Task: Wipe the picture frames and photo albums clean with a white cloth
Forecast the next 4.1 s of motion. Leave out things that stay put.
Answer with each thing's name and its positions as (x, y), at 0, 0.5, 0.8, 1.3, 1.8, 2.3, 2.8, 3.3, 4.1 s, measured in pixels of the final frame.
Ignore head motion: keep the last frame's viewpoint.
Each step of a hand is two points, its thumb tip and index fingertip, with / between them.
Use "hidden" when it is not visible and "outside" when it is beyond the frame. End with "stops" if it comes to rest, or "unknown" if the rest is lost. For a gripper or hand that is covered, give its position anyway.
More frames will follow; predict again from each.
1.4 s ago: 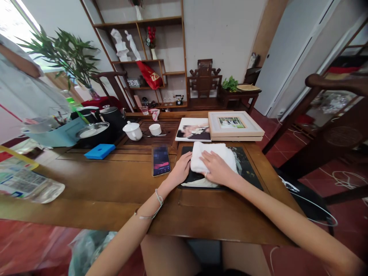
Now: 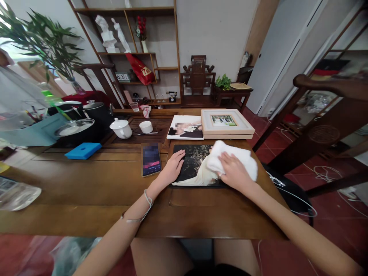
white cloth: (233, 160) (232, 149) (214, 156) (232, 149) (231, 171) (228, 154) (222, 155) (216, 176) (206, 173)
right hand: (218, 170)/(217, 158) (219, 153)/(220, 145) (202, 168)/(201, 154) (223, 153)/(222, 142) (232, 187)/(220, 172) (222, 166)/(217, 153) (217, 167)/(212, 154) (213, 196)/(202, 179) (198, 194)/(192, 176)

